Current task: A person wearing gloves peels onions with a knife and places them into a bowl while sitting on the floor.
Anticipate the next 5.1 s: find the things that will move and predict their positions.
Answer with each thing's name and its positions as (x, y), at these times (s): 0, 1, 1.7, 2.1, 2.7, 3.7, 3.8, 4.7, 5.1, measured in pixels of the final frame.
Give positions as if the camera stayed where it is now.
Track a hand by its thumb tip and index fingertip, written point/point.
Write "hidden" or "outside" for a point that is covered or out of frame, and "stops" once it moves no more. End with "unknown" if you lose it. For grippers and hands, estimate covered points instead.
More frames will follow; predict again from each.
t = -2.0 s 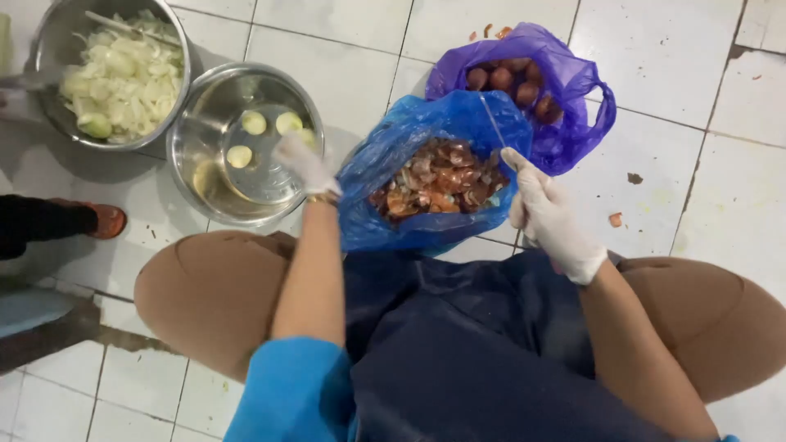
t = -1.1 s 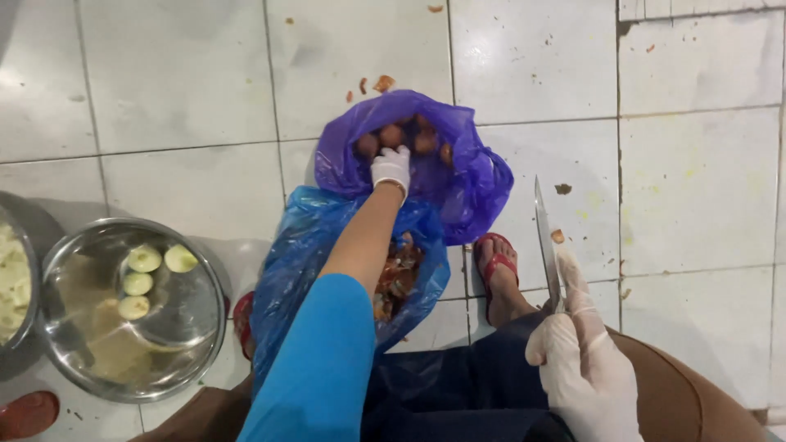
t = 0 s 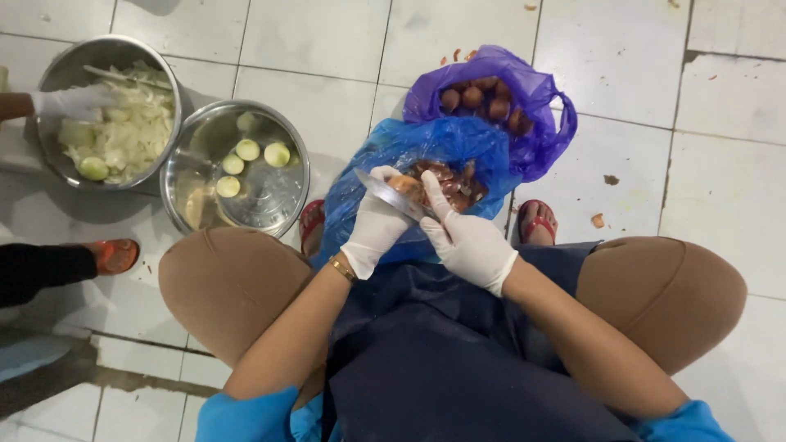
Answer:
knife with pink handle: (403, 204) (418, 174) (434, 163) (450, 162) (403, 193) (410, 190) (426, 174) (407, 174) (413, 172)
brown-skinned onion: (404, 190) (421, 200) (422, 194) (388, 181) (399, 187) (401, 188) (398, 185) (393, 187) (405, 194)
left hand: (420, 205)/(396, 177) (444, 213)/(421, 189) (448, 215)/(423, 174) (417, 194)/(391, 157) (422, 202)/(401, 169) (429, 200)/(396, 165) (421, 197)/(389, 164) (412, 184)/(390, 171) (409, 175)/(408, 173)
right hand: (427, 224)/(427, 175) (429, 199)/(437, 187) (449, 172)/(447, 182) (455, 177)/(464, 172) (422, 208)/(412, 180) (426, 202)/(423, 165) (448, 186)/(440, 167) (429, 199)/(428, 170) (430, 195)/(425, 167)

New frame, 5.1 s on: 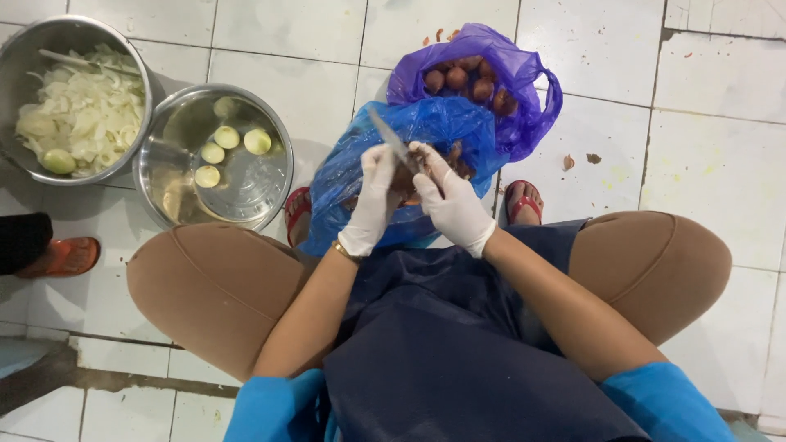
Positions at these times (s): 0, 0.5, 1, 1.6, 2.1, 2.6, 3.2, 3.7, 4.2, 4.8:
knife with pink handle: (403, 152) (394, 168) (403, 148) (418, 154) (415, 149) (415, 156) (406, 146) (422, 159) (396, 169) (384, 170)
brown-skinned onion: (395, 174) (390, 176) (394, 171) (407, 177) (404, 177) (402, 173) (390, 181) (390, 179) (374, 170) (377, 164)
left hand: (400, 154)/(398, 153) (377, 156)/(378, 148) (404, 164)/(390, 149) (407, 175)/(401, 162) (403, 174)/(401, 158) (390, 161)/(390, 151) (395, 165)/(384, 162) (385, 168)/(384, 157) (389, 177)/(372, 150) (384, 165)/(377, 146)
right hand: (420, 176)/(415, 148) (407, 193)/(406, 151) (411, 171)/(418, 154) (413, 185)/(422, 172) (429, 158)/(423, 159) (415, 161)/(421, 160) (416, 153)/(420, 145) (421, 176)/(435, 152) (414, 184)/(402, 159) (405, 192)/(393, 150)

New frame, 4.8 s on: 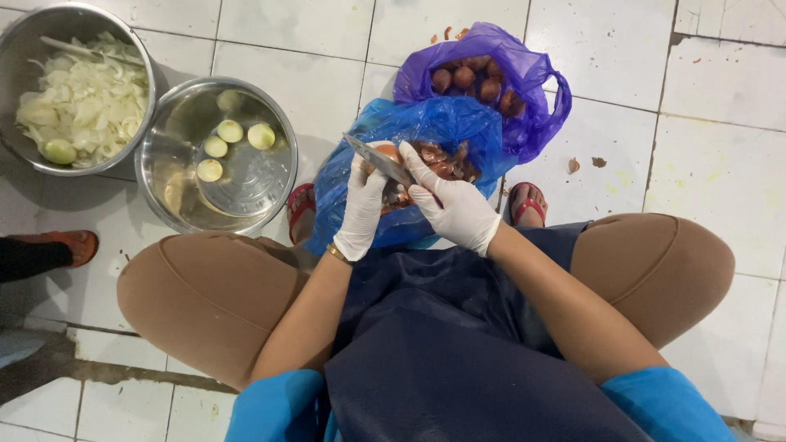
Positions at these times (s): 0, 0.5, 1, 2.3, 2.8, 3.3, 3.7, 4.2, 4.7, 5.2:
knife with pink handle: (392, 168) (395, 158) (391, 164) (406, 149) (406, 155) (446, 114) (414, 154) (400, 158) (409, 147) (398, 163)
brown-skinned onion: (383, 161) (387, 171) (385, 163) (393, 172) (395, 170) (385, 168) (391, 165) (389, 173) (392, 167) (394, 177)
left hand: (391, 163)/(384, 143) (384, 164)/(380, 150) (394, 163)/(386, 154) (409, 183)/(393, 155) (420, 179)/(396, 153) (403, 175)/(386, 150) (404, 171)/(386, 146) (402, 182)/(382, 157) (392, 172)/(388, 152) (398, 171)/(397, 161)
right hand: (412, 190)/(401, 147) (416, 179)/(405, 149) (418, 188)/(407, 152) (422, 166)/(413, 140) (422, 167)/(409, 169) (463, 145)/(457, 118) (438, 166)/(426, 149) (418, 178)/(408, 149) (433, 166)/(419, 152) (423, 185)/(415, 156)

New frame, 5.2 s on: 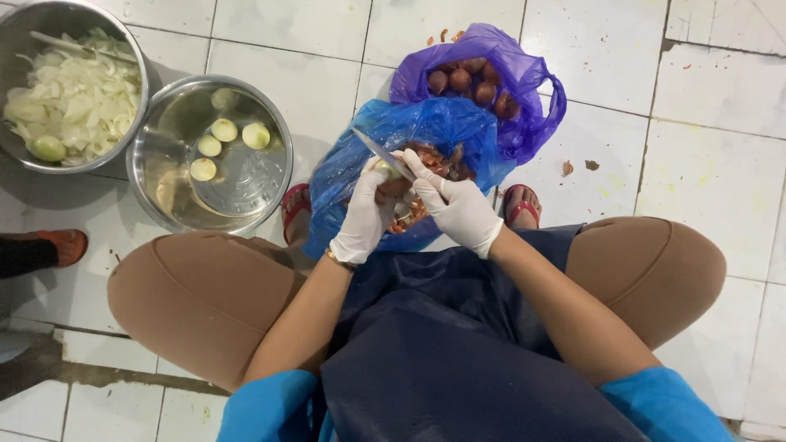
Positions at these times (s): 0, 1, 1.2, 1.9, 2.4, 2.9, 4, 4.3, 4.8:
knife with pink handle: (395, 165) (399, 165) (397, 163) (431, 142) (402, 182) (401, 178) (415, 177) (424, 161) (398, 174)
left hand: (395, 173)/(395, 163) (393, 169)/(394, 155) (402, 165)/(399, 155) (402, 183)/(389, 161) (414, 186)/(402, 162) (408, 190)/(402, 160) (408, 187)/(391, 168) (390, 173)/(388, 159) (397, 175)/(394, 155)
right hand: (421, 187)/(413, 158) (422, 184)/(413, 154) (412, 186)/(412, 167) (451, 157)/(438, 139) (419, 201)/(415, 155) (421, 196)/(411, 162) (428, 182)/(416, 165) (439, 182)/(433, 160) (413, 193)/(408, 154)

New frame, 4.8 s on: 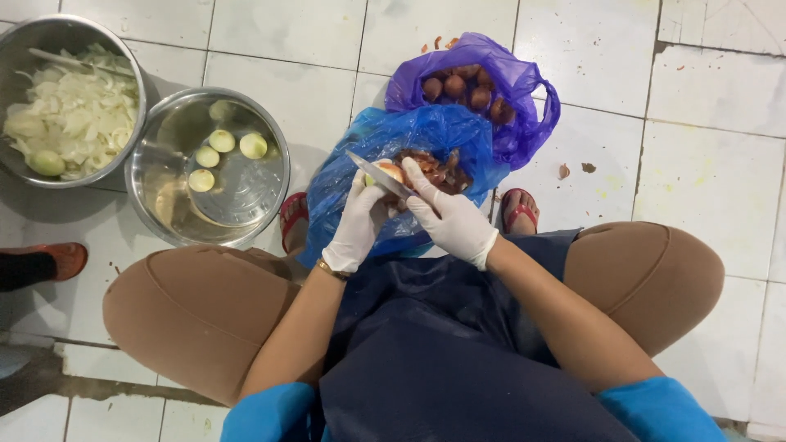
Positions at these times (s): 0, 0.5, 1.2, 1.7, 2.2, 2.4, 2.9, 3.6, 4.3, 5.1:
knife with pink handle: (392, 183) (393, 182) (449, 119) (437, 122) (433, 124) (426, 128) (438, 141) (431, 160) (411, 156) (432, 131)
brown-skinned onion: (386, 178) (386, 178) (481, 264) (597, 368) (463, 244) (411, 197) (383, 128) (408, 164) (398, 181) (393, 194)
left hand: (391, 184)/(388, 163) (402, 186)/(391, 167) (412, 223)/(406, 175) (428, 222)/(431, 162) (438, 237)/(454, 172) (417, 240)/(436, 174) (398, 135)/(379, 103) (417, 185)/(414, 140) (412, 196)/(399, 161) (403, 193)/(398, 173)
right hand: (407, 201)/(402, 163) (405, 201)/(398, 169) (460, 142)/(469, 118) (437, 140)/(456, 113) (444, 149)/(441, 118) (441, 145)/(432, 121) (441, 163)/(435, 116) (440, 175)/(431, 142) (422, 174)/(418, 153) (449, 153)/(448, 134)

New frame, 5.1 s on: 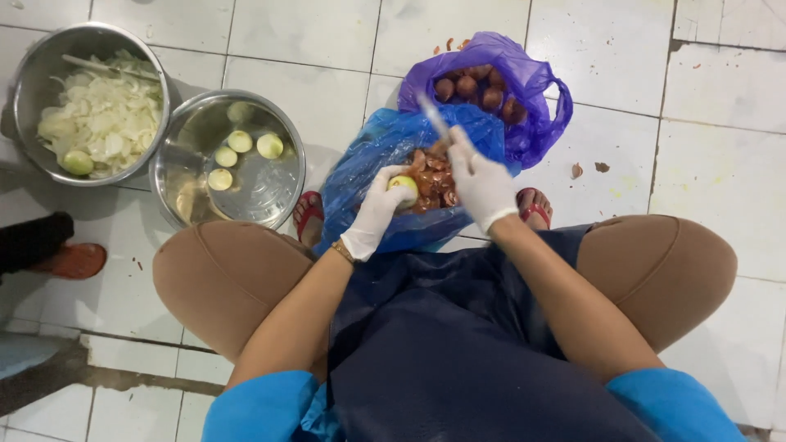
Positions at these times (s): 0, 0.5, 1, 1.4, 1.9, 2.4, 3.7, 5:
knife with pink handle: (441, 128) (422, 181) (403, 169) (428, 149) (443, 148) (403, 166) (405, 158) (410, 153)
brown-skinned onion: (403, 190) (403, 188) (410, 187) (406, 175) (389, 179) (398, 183) (395, 176) (393, 177)
left hand: (413, 189)/(408, 170) (413, 186)/(412, 178) (416, 176)/(414, 172) (407, 177)/(405, 163) (388, 175)/(388, 157) (406, 190)/(406, 167) (417, 193)/(385, 162) (393, 202)/(390, 158)
right hand: (458, 148)/(457, 130) (431, 183)/(421, 163) (418, 182)/(414, 177) (434, 157)/(435, 155) (449, 160)/(454, 152) (423, 181)/(414, 165) (421, 179)/(414, 154) (426, 163)/(414, 155)

